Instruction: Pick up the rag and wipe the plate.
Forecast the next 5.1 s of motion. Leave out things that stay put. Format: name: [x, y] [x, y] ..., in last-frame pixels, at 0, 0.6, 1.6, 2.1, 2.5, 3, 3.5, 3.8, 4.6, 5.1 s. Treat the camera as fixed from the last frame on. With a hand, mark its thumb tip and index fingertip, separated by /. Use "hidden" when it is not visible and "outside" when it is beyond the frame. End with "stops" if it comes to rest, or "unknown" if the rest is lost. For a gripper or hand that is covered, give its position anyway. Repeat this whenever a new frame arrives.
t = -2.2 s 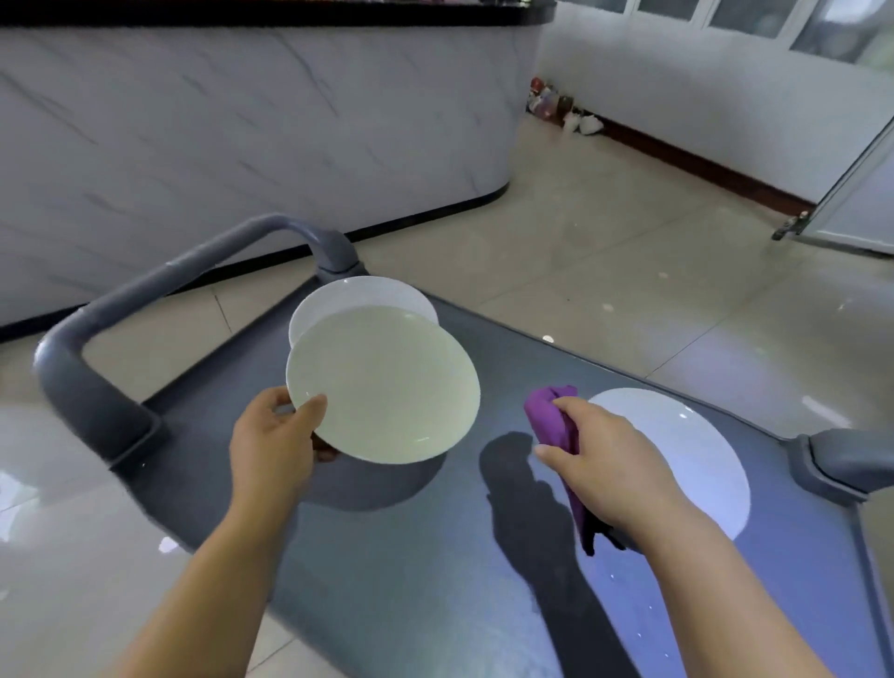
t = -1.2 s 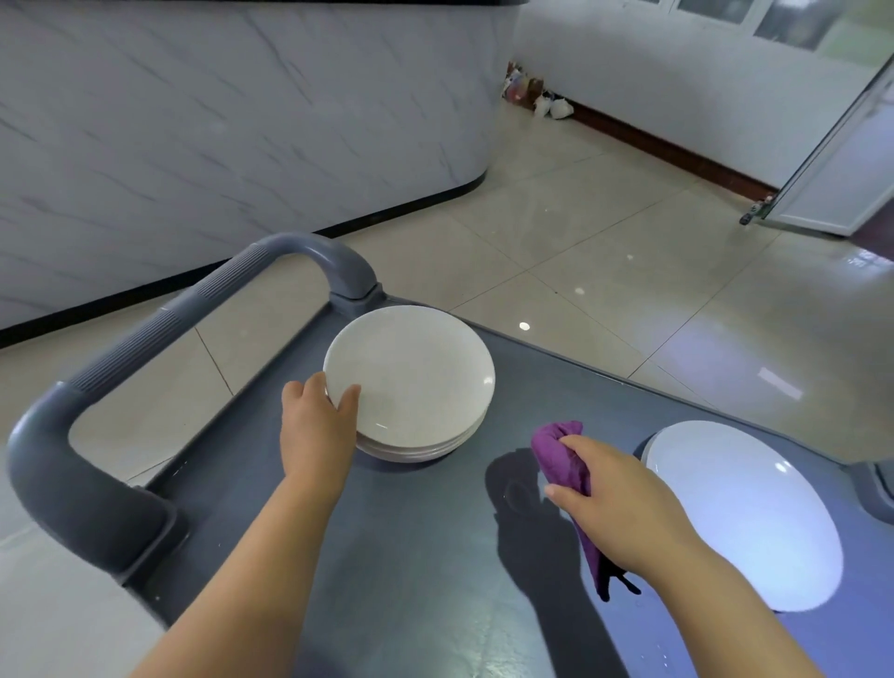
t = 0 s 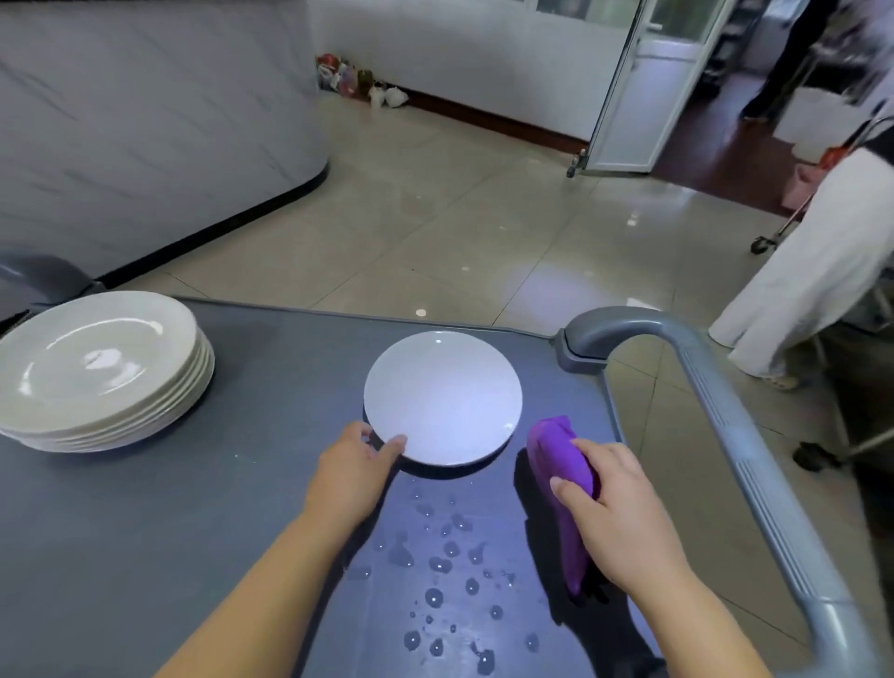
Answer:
purple rag: [562, 478] [552, 480] [559, 462] [558, 460] [580, 469] [554, 427] [451, 329] [438, 352] [482, 390] [487, 370]
white plate: [443, 397] [433, 406] [388, 374] [433, 373] [435, 383] [397, 412] [398, 429] [380, 442] [402, 372] [407, 333]
left hand: [399, 434]/[377, 439] [388, 440]/[371, 447] [339, 399]/[339, 360] [355, 371]/[396, 333] [359, 374]/[397, 334] [328, 373]/[353, 343] [330, 365]/[349, 328] [319, 368]/[343, 339] [338, 324]/[347, 312] [326, 307]/[337, 314]
right hand: [555, 474]/[561, 438] [547, 468]/[556, 438] [527, 453]/[550, 434] [574, 425]/[571, 434] [561, 425]/[571, 431] [557, 402]/[561, 395] [469, 363]/[460, 306] [412, 365]/[422, 287] [473, 333]/[494, 271] [472, 313]/[491, 240]

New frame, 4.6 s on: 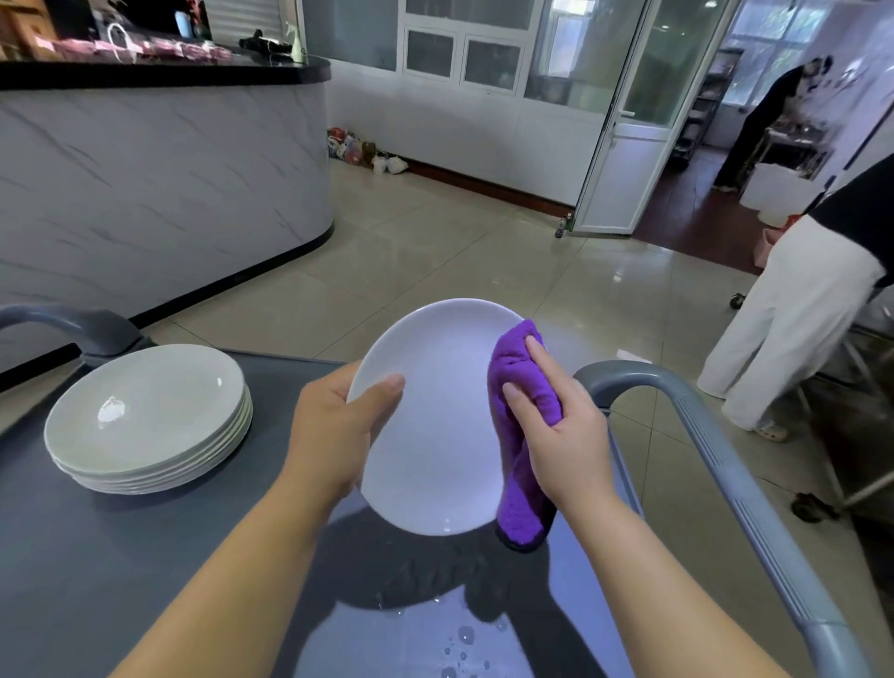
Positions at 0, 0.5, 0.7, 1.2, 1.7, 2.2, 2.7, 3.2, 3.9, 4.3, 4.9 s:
purple rag: [517, 431] [525, 413] [502, 453] [510, 439] [532, 418] [540, 398] [541, 387] [546, 382] [536, 417] [478, 419] [473, 411]
white plate: [444, 417] [447, 383] [459, 380] [468, 370] [477, 360] [479, 346] [477, 353] [479, 359] [508, 384] [464, 374] [446, 385]
left hand: [402, 375]/[411, 366] [395, 362]/[402, 367] [408, 382]/[414, 382] [411, 367]/[415, 367] [412, 341]/[425, 347] [418, 318]/[421, 340] [428, 313]/[423, 346] [423, 320]/[421, 347] [457, 364]/[473, 409] [394, 331]/[407, 389] [398, 341]/[410, 368]
right hand: [507, 383]/[526, 334] [509, 366]/[528, 311] [510, 391]/[536, 351] [520, 383]/[552, 337] [530, 365]/[565, 320] [535, 343]/[574, 292] [534, 341]/[565, 284] [535, 345]/[565, 288] [546, 345]/[561, 315] [466, 412]/[470, 364] [497, 470]/[490, 387]

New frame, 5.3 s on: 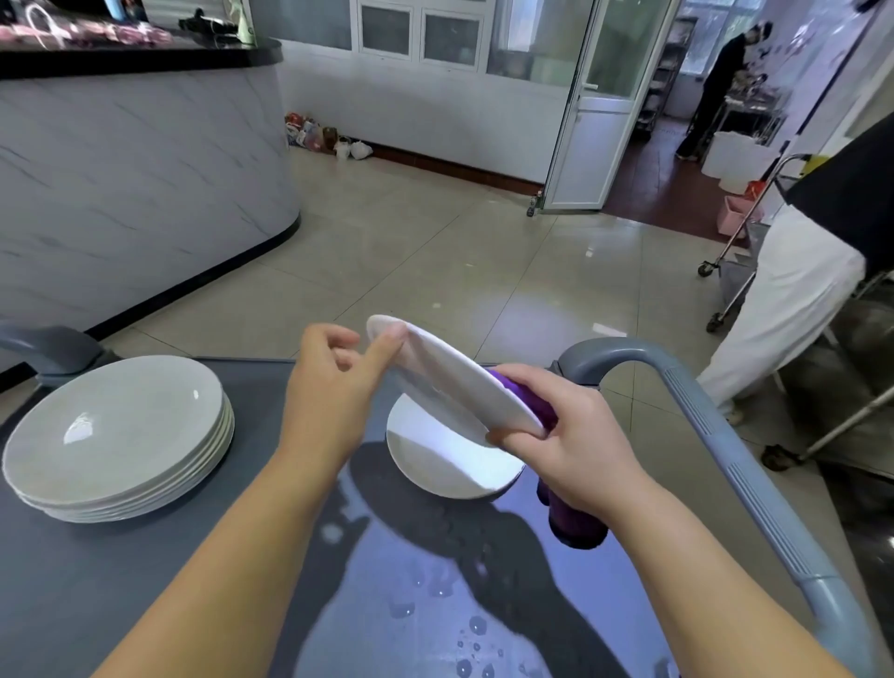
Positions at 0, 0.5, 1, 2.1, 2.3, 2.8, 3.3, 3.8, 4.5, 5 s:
purple rag: [538, 414] [569, 449] [556, 428] [498, 438] [502, 432] [528, 427] [518, 431] [506, 422] [520, 433] [504, 424]
white plate: [454, 380] [432, 432] [410, 440] [423, 467] [431, 460] [442, 403] [450, 380] [462, 344] [476, 347] [468, 339]
left hand: [399, 322]/[368, 341] [419, 421]/[352, 387] [417, 425]/[340, 405] [432, 435]/[351, 424] [438, 430]/[365, 418] [423, 396]/[386, 369] [419, 360]/[382, 353] [428, 341]/[383, 332] [436, 338]/[394, 336] [431, 328]/[388, 324]
right hand: [495, 432]/[477, 380] [514, 425]/[528, 365] [563, 408]/[551, 417] [481, 350]/[481, 390] [473, 342]/[480, 346] [530, 324]/[543, 364] [551, 335]/[544, 341] [581, 335]/[572, 335] [597, 346]/[580, 347] [594, 341]/[572, 346]

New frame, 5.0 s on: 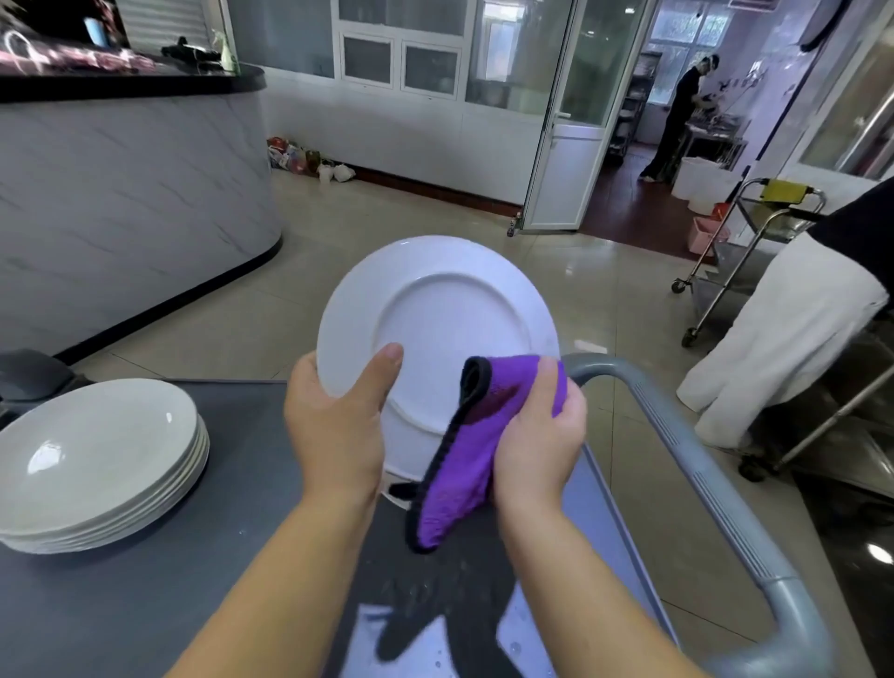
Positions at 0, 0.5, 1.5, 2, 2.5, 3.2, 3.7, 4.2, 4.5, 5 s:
purple rag: [475, 439] [522, 410] [531, 427] [462, 517] [479, 453] [455, 426] [461, 464] [458, 491] [499, 474] [519, 513]
white plate: [437, 358] [440, 370] [443, 377] [401, 382] [387, 398] [397, 394] [380, 383] [380, 385] [416, 375] [429, 417]
left hand: [401, 348]/[360, 344] [397, 351]/[347, 346] [372, 376]/[366, 361] [329, 367]/[321, 362] [347, 385]/[335, 392] [368, 368]/[353, 380] [343, 360]/[333, 373] [348, 362]/[335, 365] [411, 399]/[404, 390] [465, 472]/[450, 460]
right hand: [557, 358]/[538, 363] [556, 304]/[546, 315] [548, 317]/[540, 339] [500, 405]/[501, 445] [472, 394]/[488, 372] [450, 354]/[454, 313] [456, 398]/[451, 365] [427, 423]/[419, 398] [493, 390]/[480, 384] [506, 417]/[500, 429]

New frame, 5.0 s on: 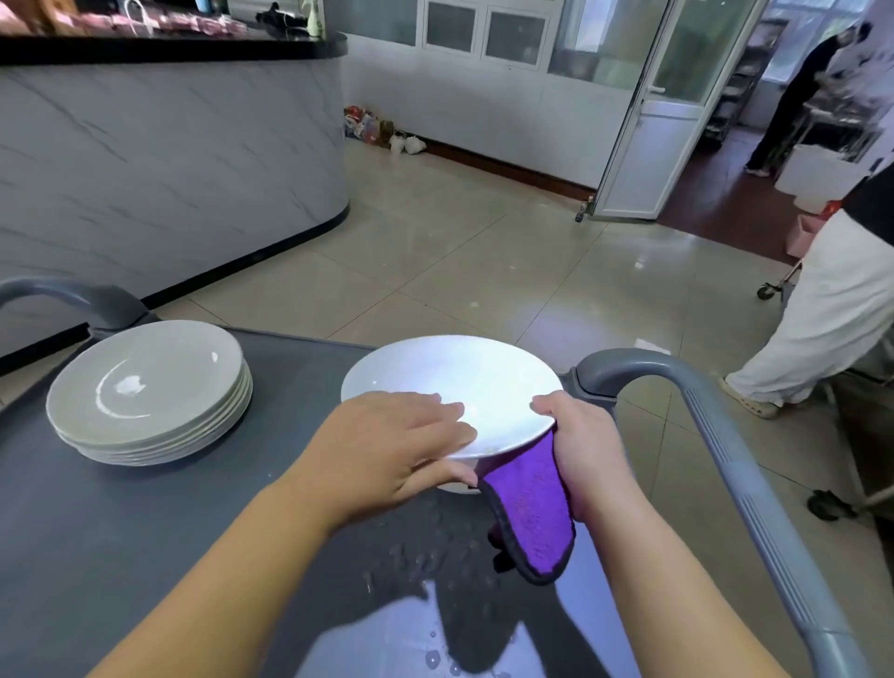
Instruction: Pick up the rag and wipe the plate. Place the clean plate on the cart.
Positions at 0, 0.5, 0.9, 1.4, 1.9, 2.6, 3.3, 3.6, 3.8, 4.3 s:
purple rag: [531, 503] [497, 520] [428, 522] [305, 492] [286, 493] [349, 511] [576, 572] [584, 564] stops
white plate: [453, 391] [421, 398] [295, 422] [134, 415] [140, 391] [146, 381] stops
white plate: [458, 484] [458, 484] [458, 484] [458, 484] [458, 484] [458, 484] [458, 484] [476, 416] [480, 417] [454, 447]
left hand: [474, 450]/[464, 437] [337, 446]/[334, 437] [193, 470]/[194, 452] [32, 457]/[31, 446] [39, 421]/[41, 417] [110, 421]/[99, 422] [415, 458]/[397, 469] [418, 449]/[396, 458] [418, 455]/[397, 462] [385, 474]/[378, 470]
right hand: [530, 402]/[524, 414] [506, 398]/[507, 417] [378, 415]/[377, 435] [259, 400]/[271, 399] [254, 404]/[269, 402] [301, 453]/[317, 417] [532, 495]/[540, 470] [552, 485]/[563, 465] stops

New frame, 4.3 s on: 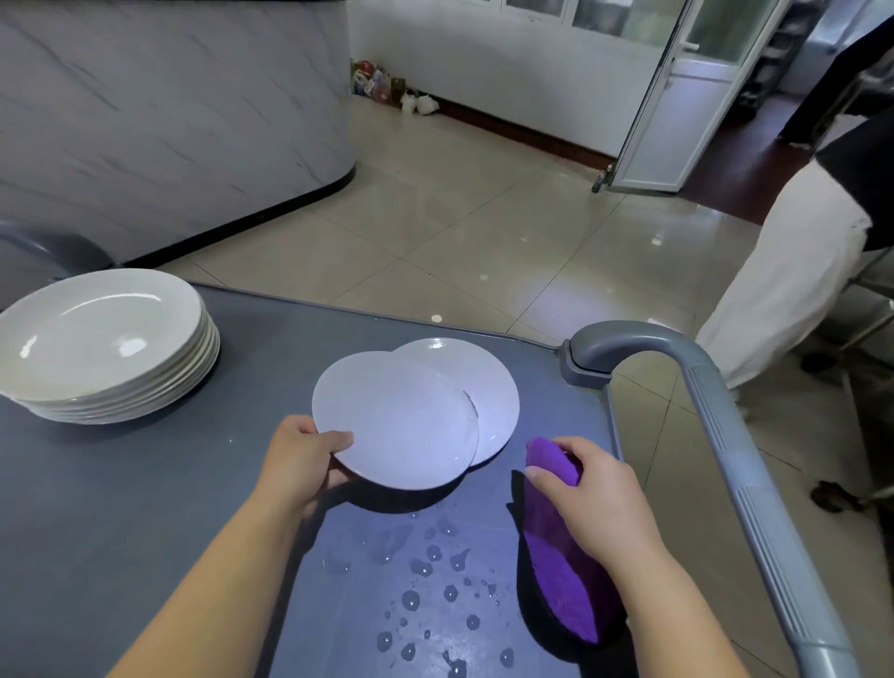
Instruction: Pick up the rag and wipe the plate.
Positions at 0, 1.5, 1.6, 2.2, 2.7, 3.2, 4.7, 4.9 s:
purple rag: [562, 548] [532, 468] [533, 478] [545, 480] [448, 305] [412, 377] [378, 398] [344, 405]
white plate: [395, 419] [434, 367] [427, 368] [397, 381] [381, 403] [364, 406] [301, 354] [302, 301]
left hand: [347, 445]/[342, 439] [359, 356]/[402, 325] [345, 349]/[392, 323] [326, 354]/[362, 323] [319, 351]/[339, 315] [316, 349]/[325, 316] [218, 277]/[206, 280] [193, 266]/[186, 265]
right hand: [532, 465]/[544, 443] [537, 430]/[551, 436] [530, 428]/[558, 437] [557, 404]/[557, 411] [457, 337]/[437, 297] [410, 322]/[441, 284] [388, 268]/[425, 297] [426, 301]/[426, 348]

